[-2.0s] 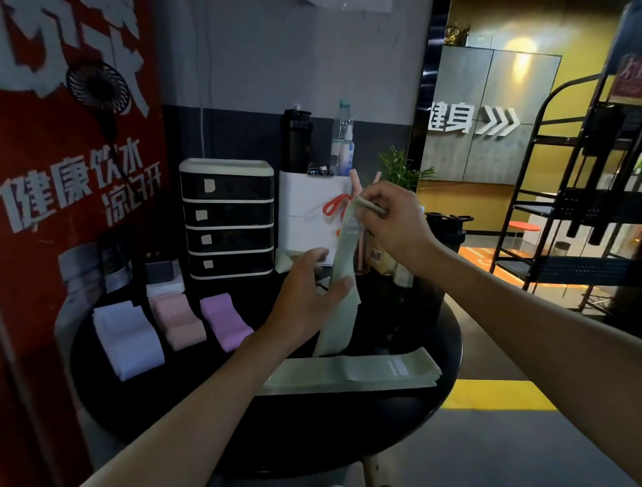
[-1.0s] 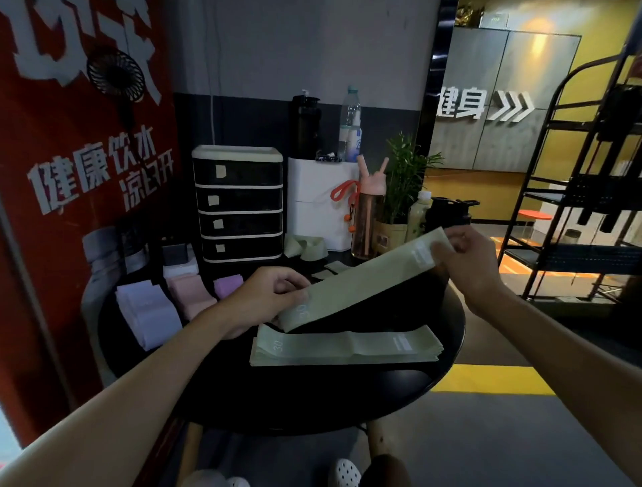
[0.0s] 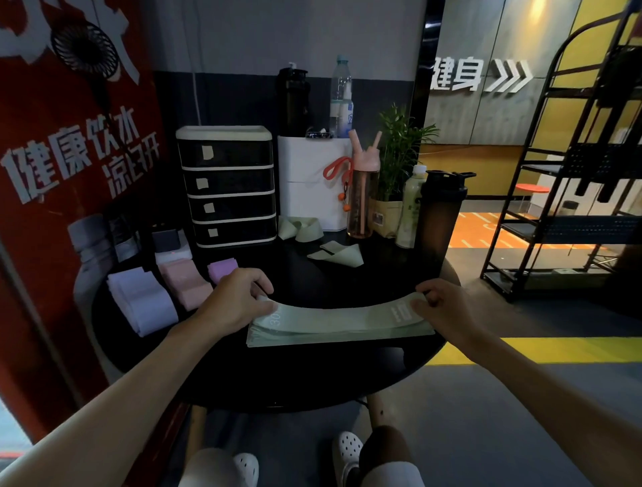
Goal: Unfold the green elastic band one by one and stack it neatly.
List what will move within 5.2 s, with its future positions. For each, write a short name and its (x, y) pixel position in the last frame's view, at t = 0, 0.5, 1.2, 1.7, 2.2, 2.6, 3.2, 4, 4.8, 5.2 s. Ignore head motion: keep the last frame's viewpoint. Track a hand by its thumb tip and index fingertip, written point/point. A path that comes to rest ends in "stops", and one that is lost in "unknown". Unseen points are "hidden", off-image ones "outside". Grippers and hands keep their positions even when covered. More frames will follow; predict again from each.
green elastic band: (341, 319) (342, 320) (356, 320) (354, 321) (341, 320) stops
green elastic band: (339, 255) (339, 255) (339, 255) (339, 255) (339, 255) (351, 253) (349, 268) (345, 284) (357, 272) (346, 243)
left hand: (277, 306)/(272, 295) (295, 301)/(284, 297) (340, 336)/(346, 317) (341, 327)/(344, 320) (347, 313)/(343, 315) (338, 261)/(333, 252) (340, 271)/(340, 273) (317, 269)/(309, 267) (324, 227)/(333, 220) (337, 189)/(345, 182)
right hand: (415, 303)/(416, 293) (405, 308)/(405, 289) (405, 332)/(404, 315) (384, 317)/(382, 312) (371, 313)/(369, 313) (373, 313)/(369, 312) (373, 314)/(370, 311) (373, 313)/(370, 311) (373, 312)/(372, 311) (360, 264)/(380, 236)

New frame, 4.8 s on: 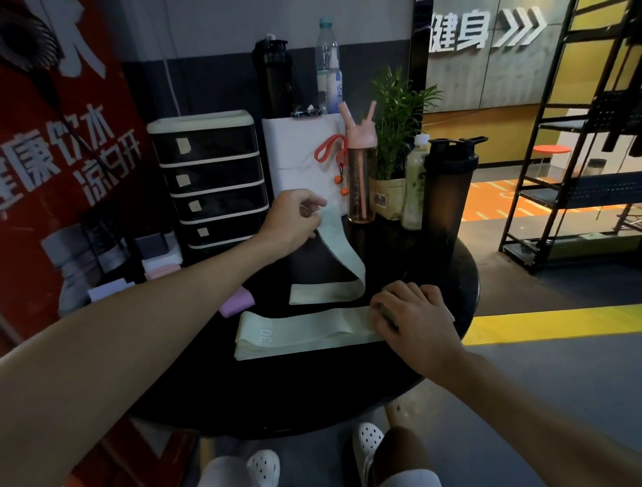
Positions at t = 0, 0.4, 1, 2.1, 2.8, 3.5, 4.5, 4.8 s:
green elastic band: (353, 266) (331, 236) (334, 211) (344, 290) (344, 322) (352, 321) (342, 323) (342, 323)
left hand: (314, 216)/(324, 208) (317, 172)/(326, 163) (282, 122)/(285, 107) (235, 274)/(247, 264) (252, 326)/(255, 317) (320, 346)/(332, 314) (302, 258)/(302, 252) (292, 237)/(287, 230)
right hand: (375, 310)/(375, 308) (354, 258)/(377, 223) (359, 249)/(358, 248) (431, 267)/(440, 254) (424, 289)/(431, 276) (425, 327)/(415, 304) (361, 259)/(361, 251) (325, 247)/(334, 236)

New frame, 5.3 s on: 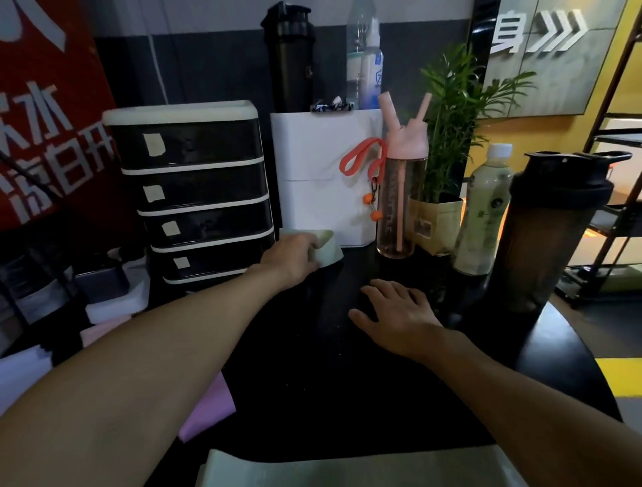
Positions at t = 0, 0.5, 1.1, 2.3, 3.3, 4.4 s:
green elastic band: (321, 247) (315, 260) (330, 316) (340, 396) (357, 327) outside
left hand: (318, 265)/(316, 248) (308, 243)/(311, 239) (319, 214)/(318, 194) (261, 223)/(308, 220) (267, 83)/(245, 29) (209, 441)/(219, 470)
right hand: (350, 307)/(360, 284) (351, 304)/(365, 279) (324, 243)/(319, 243) (407, 277)/(398, 269) (344, 332)/(349, 261) (534, 425)/(547, 419)

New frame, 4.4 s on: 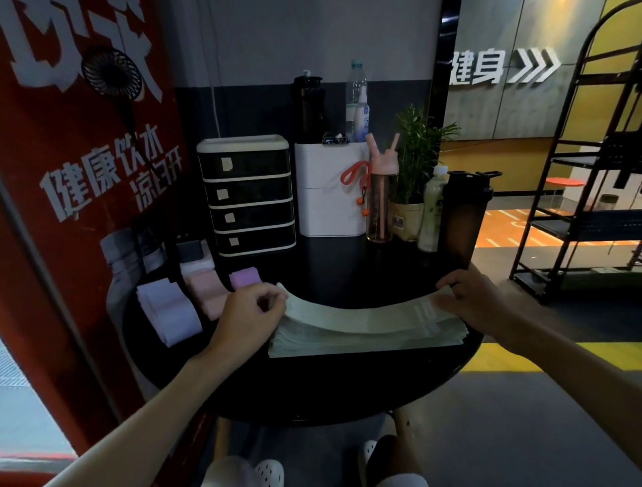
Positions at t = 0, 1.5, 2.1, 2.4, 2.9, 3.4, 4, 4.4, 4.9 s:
stack of green elastic bands: (366, 340) (365, 336) (364, 324) (363, 328) (367, 327) (366, 327) (363, 337) (371, 328) (389, 284)
left hand: (282, 297)/(291, 299) (306, 338)/(299, 328) (310, 334)/(308, 314) (306, 340)/(300, 322) (305, 335)/(298, 324) (299, 344)/(296, 326) (291, 326)/(267, 307) (321, 279)/(290, 241) (375, 229)/(337, 160)
right hand: (433, 300)/(435, 292) (419, 337)/(415, 319) (420, 316)/(415, 294) (424, 331)/(425, 309) (430, 324)/(440, 310) (435, 324)/(443, 310) (432, 325)/(434, 326) (415, 308)/(426, 281) (370, 222)/(358, 219)

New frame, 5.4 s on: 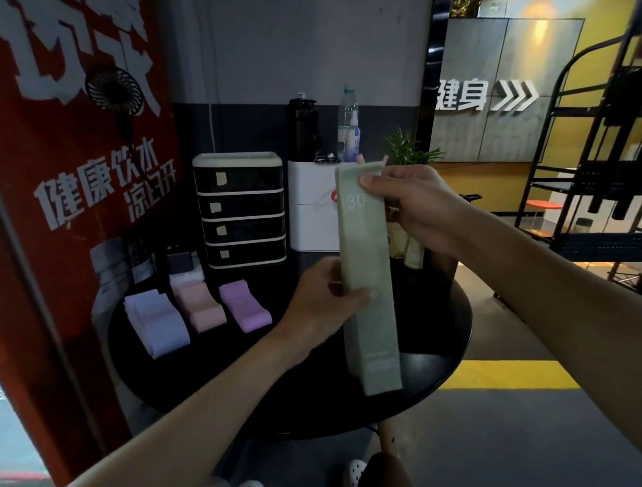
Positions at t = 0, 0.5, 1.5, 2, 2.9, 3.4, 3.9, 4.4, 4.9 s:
stack of green elastic bands: (368, 278) (329, 227) (342, 314) (336, 318) (332, 323) (333, 325) (333, 322) (332, 314) (315, 287)
left hand: (372, 293)/(362, 270) (318, 248)/(321, 239) (337, 329)/(326, 310) (331, 329)/(314, 300) (326, 293)/(316, 272) (328, 304)/(323, 307) (328, 302)/(329, 291) (327, 291)/(329, 271) (306, 252)/(307, 230)
right hand: (360, 181)/(354, 188) (359, 168)/(350, 165) (335, 273)/(332, 276) (323, 286)/(323, 293) (335, 312)/(335, 314) (339, 314)/(337, 313) (338, 318)/(337, 312) (336, 318)/(340, 300) (311, 291)/(326, 278)

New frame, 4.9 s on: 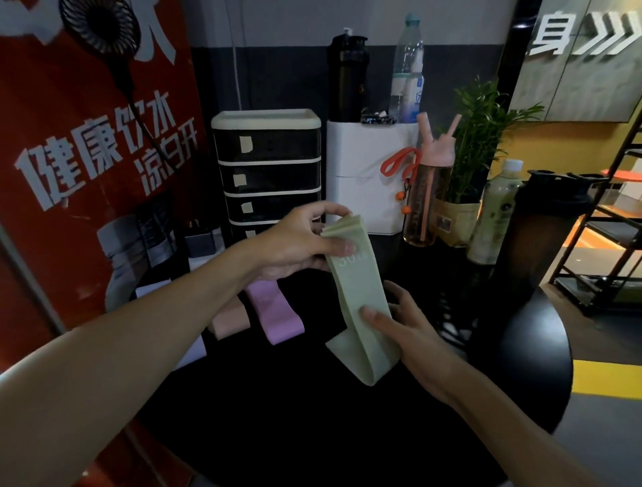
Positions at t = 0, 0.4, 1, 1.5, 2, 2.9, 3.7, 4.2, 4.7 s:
stack of green elastic bands: (361, 299) (361, 289) (373, 342) (374, 340) (388, 356) (397, 357) (390, 358) (390, 342) (328, 280)
left hand: (352, 253)/(354, 220) (349, 240)/(346, 220) (362, 309)/(353, 285) (356, 353)/(338, 293) (366, 389)/(363, 310) (385, 370)/(388, 331) (358, 386)/(361, 321) (372, 336)/(351, 298) (324, 243)/(320, 232)
right hand: (359, 312)/(374, 283) (366, 290)/(355, 297) (379, 353)/(389, 368) (400, 368)/(414, 341) (409, 380)/(398, 334) (412, 383)/(403, 320) (418, 376)/(423, 339) (417, 362)/(421, 336) (338, 294)/(337, 307)

